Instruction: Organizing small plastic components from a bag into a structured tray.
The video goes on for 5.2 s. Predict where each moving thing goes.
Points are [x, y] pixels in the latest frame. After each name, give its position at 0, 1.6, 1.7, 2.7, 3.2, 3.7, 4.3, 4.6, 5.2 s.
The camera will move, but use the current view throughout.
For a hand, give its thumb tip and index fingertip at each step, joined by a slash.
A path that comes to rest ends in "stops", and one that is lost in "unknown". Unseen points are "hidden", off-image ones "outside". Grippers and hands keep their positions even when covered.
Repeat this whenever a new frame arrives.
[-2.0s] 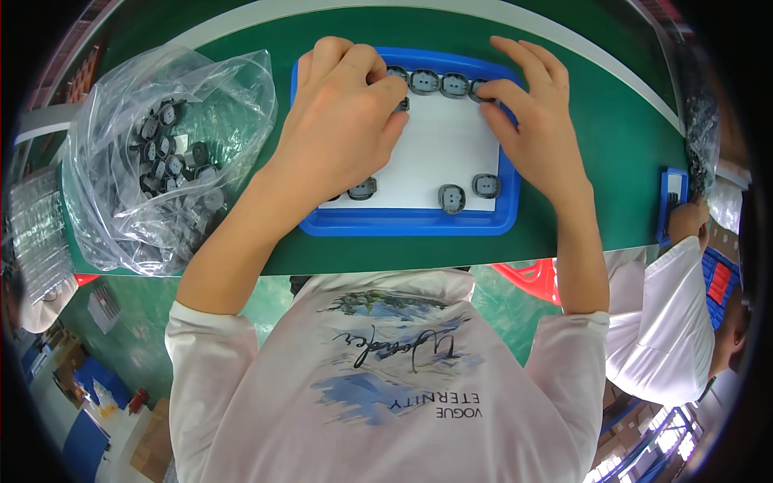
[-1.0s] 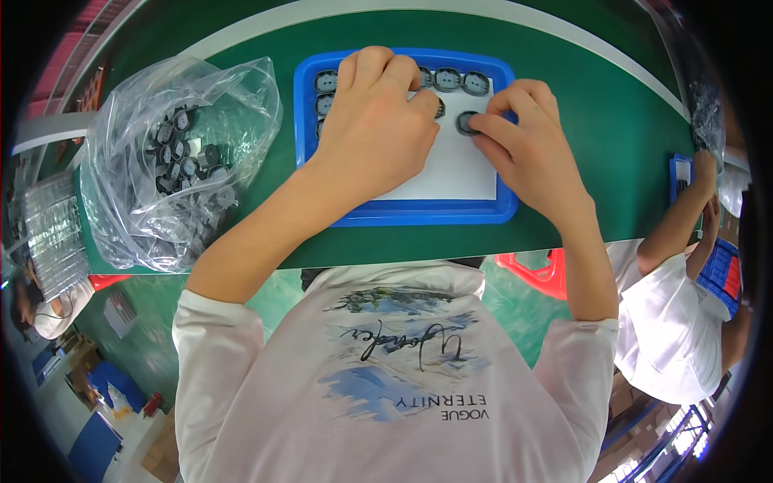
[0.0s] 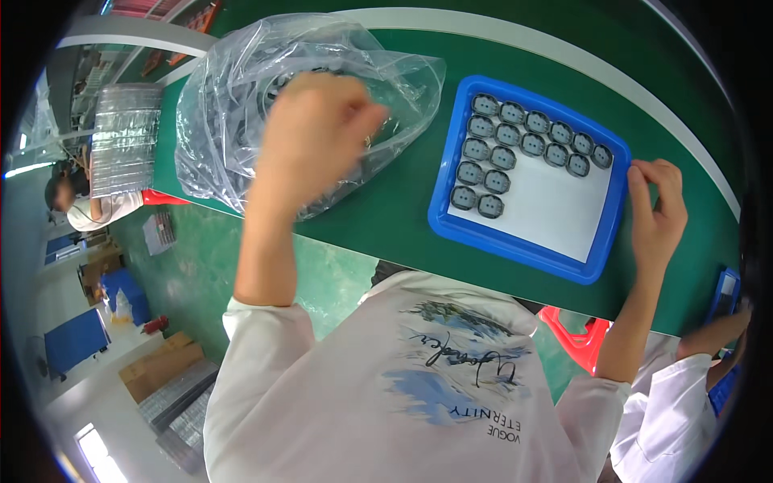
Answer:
black and grey plastic component: [579, 165] [588, 169] [589, 168] hidden hidden hidden [594, 173] stops
black and grey plastic component: hidden hidden hidden hidden [335, 148] [400, 213] [458, 178] [458, 165] [532, 189]
dark plastic component housing: hidden hidden hidden hidden [363, 39] [528, 162] [572, 194] [568, 208] [571, 214]
left hand: [379, 119]/[361, 114] [336, 100]/[328, 77] [336, 100]/[327, 78] [321, 79]/[313, 55] [351, 167]/[339, 131] [409, 225]/[406, 196] [450, 198]/[448, 181] [443, 183]/[444, 169] [517, 193]/[524, 186]
right hand: [627, 174]/[631, 166] [596, 187]/[599, 173] [597, 187]/[600, 173] [343, 75]/[328, 61] [356, 46]/[348, 43] [529, 178]/[509, 139] [569, 210]/[578, 196] [573, 233]/[577, 211] [572, 231]/[574, 205]

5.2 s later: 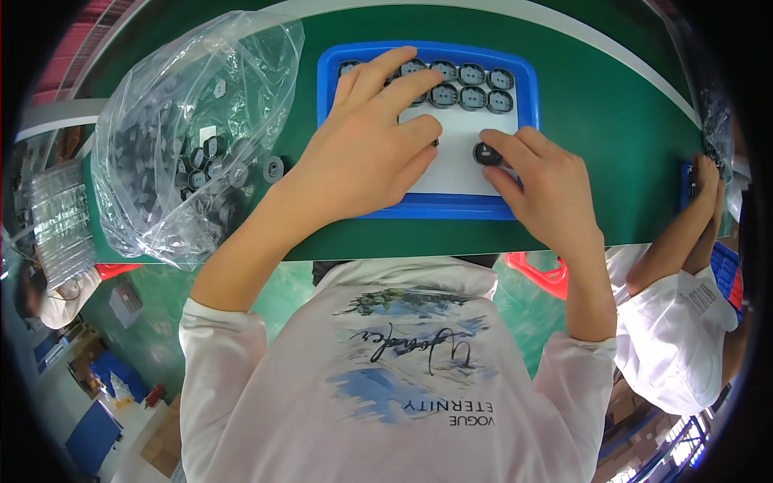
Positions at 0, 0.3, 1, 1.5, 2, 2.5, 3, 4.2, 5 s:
black and grey plastic component: [430, 140] [421, 126] hidden hidden hidden [416, 118] stops
dark plastic component housing: [488, 153] [486, 154] [436, 139] [247, 224] [279, 186] [326, 191] hidden [412, 167] [402, 170]
small light grey insert: [220, 88] [220, 88] [220, 88] [245, 120] [295, 182] [349, 185] [354, 195] [411, 170] hidden
black and grey plastic component: hidden hidden hidden hidden hidden [402, 233] hidden [456, 224] [451, 218]
left hand: [418, 150]/[423, 141] [407, 143]/[417, 129] [421, 172]/[421, 121] [229, 223]/[228, 200] [262, 203]/[267, 168] [307, 192]/[311, 165] [348, 208]/[350, 188] [383, 172]/[374, 152] [401, 184]/[404, 163]
right hand: [495, 171]/[487, 143] [492, 174]/[490, 148] [454, 164]/[450, 157] [237, 87]/[245, 71] [308, 183]/[319, 167] [363, 188]/[372, 179] [376, 202]/[376, 182] [425, 183]/[411, 159] [424, 172]/[412, 141]

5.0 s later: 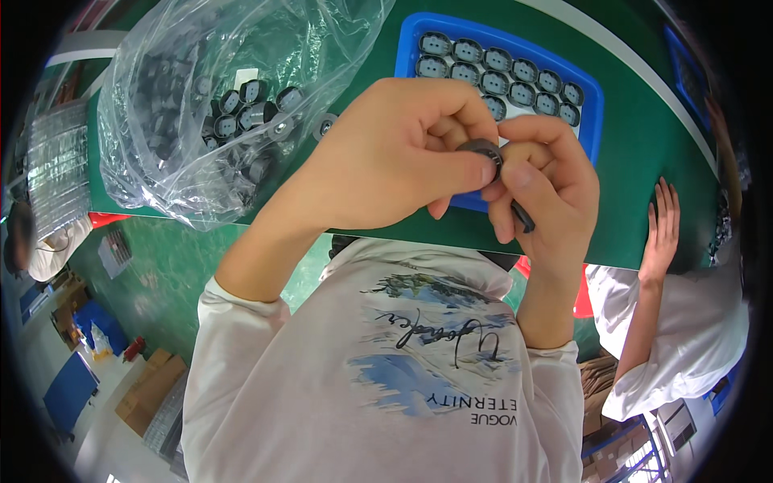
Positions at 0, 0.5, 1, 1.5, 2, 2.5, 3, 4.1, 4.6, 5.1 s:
black and grey plastic component: [327, 126] [327, 126] [327, 126] [355, 133] [352, 129] [516, 128] [514, 116] stops
dark plastic component housing: [481, 158] [462, 182] [479, 214] [522, 161] [520, 161] [538, 134] [541, 125] stops
black and grey plastic component: [522, 217] [525, 225] [528, 231] hidden hidden hidden hidden [642, 149] [601, 172] [609, 177]
black and grey plastic component: hidden hidden hidden hidden hidden hidden hidden [246, 83] [336, 155] [347, 151]
left hand: [478, 172]/[482, 151] [453, 197]/[468, 167] [380, 185]/[401, 130] [351, 146]/[358, 125] [348, 148]/[349, 132] [491, 147]/[510, 137] [499, 127]/[507, 118] [249, 92]/[251, 69] [345, 161]/[319, 147] [335, 168]/[341, 154]
right hand: [506, 166]/[495, 131] [472, 203]/[479, 194] [484, 234]/[486, 180] [527, 179]/[534, 144] [531, 181]/[526, 166] [541, 152]/[539, 141] [542, 140]/[542, 132] [627, 139]/[627, 121] [598, 187]/[617, 156] [603, 185]/[612, 176]

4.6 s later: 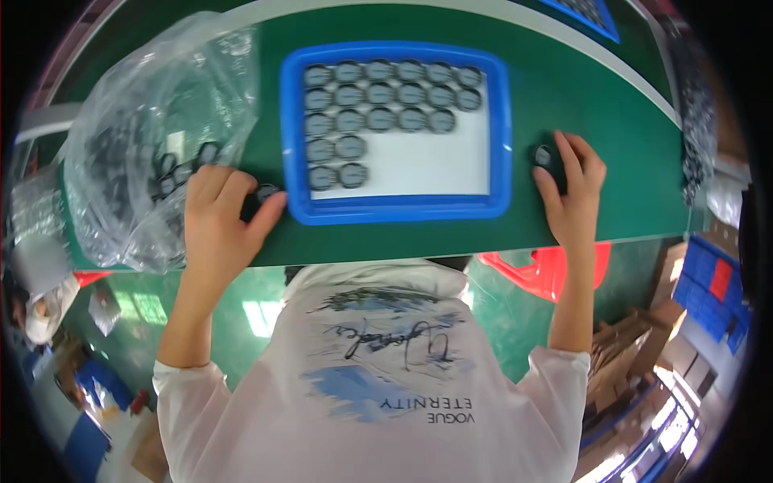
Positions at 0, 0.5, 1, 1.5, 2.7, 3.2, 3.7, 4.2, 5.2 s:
black and grey plastic component: [545, 156] [555, 159] [558, 150] [478, 125] stops
black and grey plastic component: [267, 193] [279, 187] [278, 188] [278, 189] [398, 141] hidden hidden hidden hidden
black and grey plastic component: hidden hidden hidden hidden hidden hidden [245, 88] [377, 19] hidden
left hand: [277, 197]/[250, 189] [272, 203]/[273, 191] [273, 205]/[276, 188] [273, 205]/[277, 188] [386, 161]/[395, 149] [194, 139]/[192, 126] [204, 128]/[198, 120] [212, 139]/[186, 137] [311, 198]/[306, 188]
right hand: [544, 171]/[558, 135] [548, 169]/[556, 157] [555, 164]/[558, 155] [494, 143]/[491, 135] [489, 138]/[505, 134] [308, 109]/[295, 92] [248, 101]/[241, 93] [397, 32]/[377, 7] [552, 165]/[554, 152]

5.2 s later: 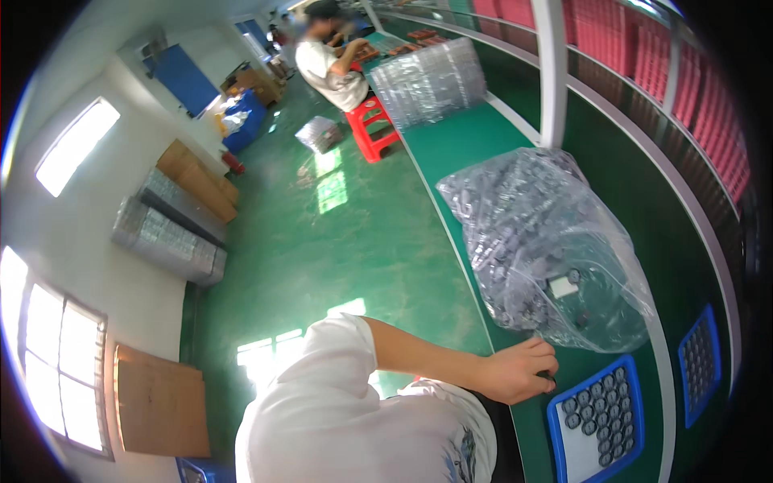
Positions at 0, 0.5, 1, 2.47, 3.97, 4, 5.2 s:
black and grey plastic component: [546, 376] [547, 378] [546, 379] [585, 439] hidden hidden [593, 442]
left hand: [544, 391]/[551, 386] [540, 393]/[551, 385] [542, 392]/[551, 386] [572, 437]/[583, 441] [546, 390]/[557, 376] [537, 393]/[548, 380] [561, 437]/[573, 443]
right hand: outside outside outside [574, 465]/[579, 462] [641, 461]/[647, 453] [634, 479]/[639, 472] [574, 482]/[584, 478]

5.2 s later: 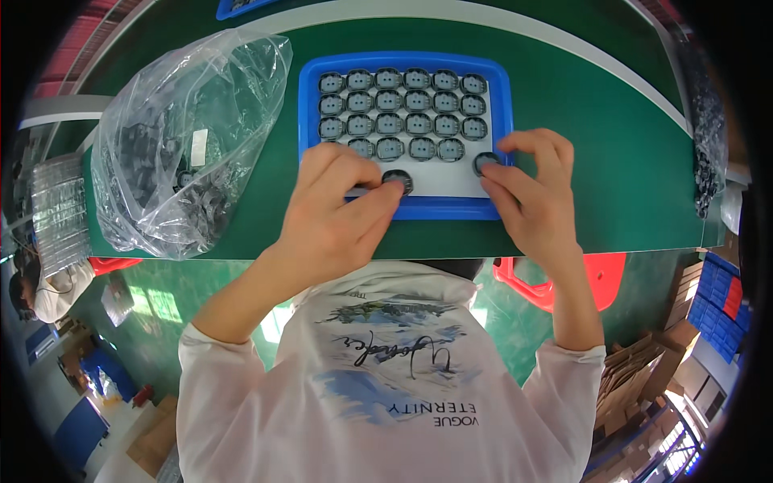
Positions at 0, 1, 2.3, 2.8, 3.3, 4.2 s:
black and grey plastic component: [397, 182] hidden [383, 172] stops
black and grey plastic component: [487, 164] [453, 150] hidden hidden hidden hidden
black and grey plastic component: hidden hidden [234, 125] [234, 125] [232, 126] [253, 119]
black and grey plastic component: hidden hidden hidden hidden [196, 167] [212, 148]
left hand: [383, 199]/[396, 187] [380, 198]/[374, 191] [212, 153]/[203, 149] [219, 160]/[208, 146] [199, 181]/[171, 153] [207, 162]/[209, 152]
right hand: [493, 182]/[491, 169] [288, 119]/[267, 110] [237, 125]/[237, 116] [235, 101]/[231, 93] [244, 134]/[239, 127] [285, 127]/[264, 117]

